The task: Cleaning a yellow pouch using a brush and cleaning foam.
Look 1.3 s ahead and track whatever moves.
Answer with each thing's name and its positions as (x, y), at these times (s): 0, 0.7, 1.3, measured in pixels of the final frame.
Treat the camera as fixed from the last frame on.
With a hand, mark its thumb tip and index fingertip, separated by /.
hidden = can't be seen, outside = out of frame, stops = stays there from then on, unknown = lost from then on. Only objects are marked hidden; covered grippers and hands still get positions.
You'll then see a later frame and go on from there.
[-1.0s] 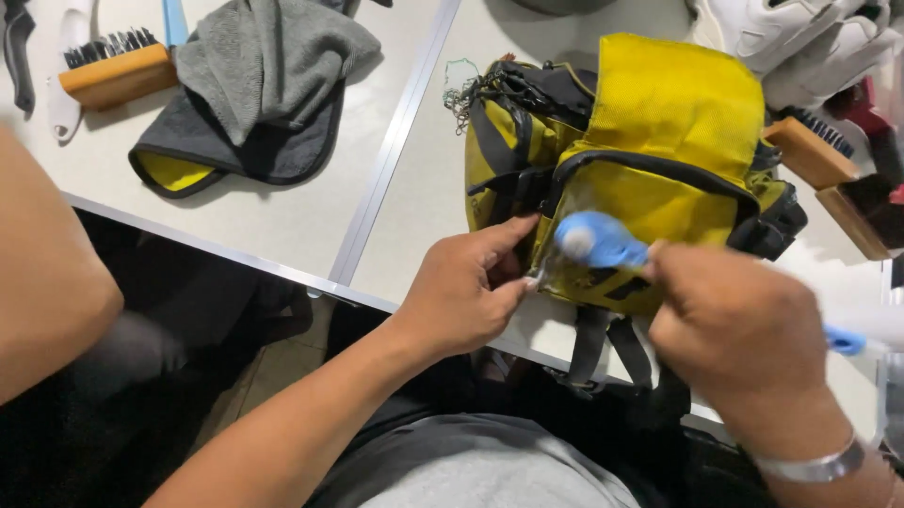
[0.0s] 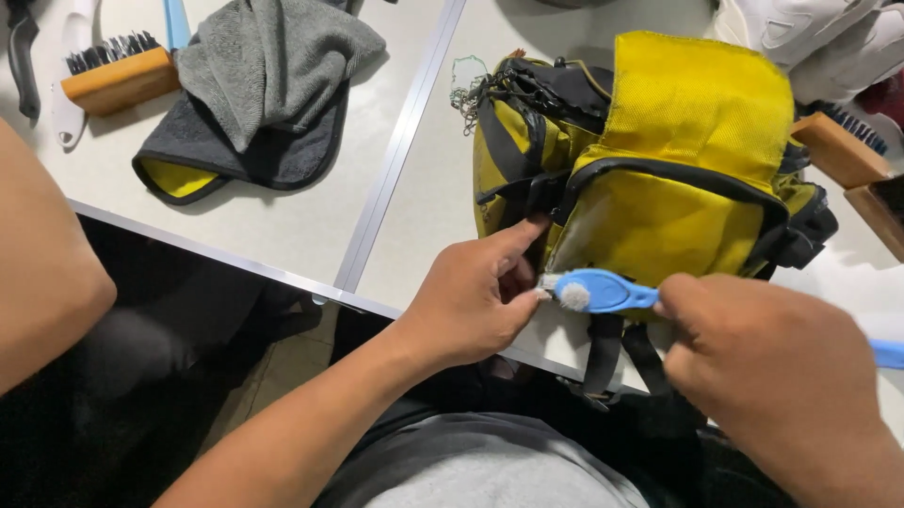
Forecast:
blue cleaning brush: (734, 313) (733, 308) (754, 227)
right hand: (700, 338)/(694, 334) (686, 313)/(680, 330) (712, 222)/(701, 259)

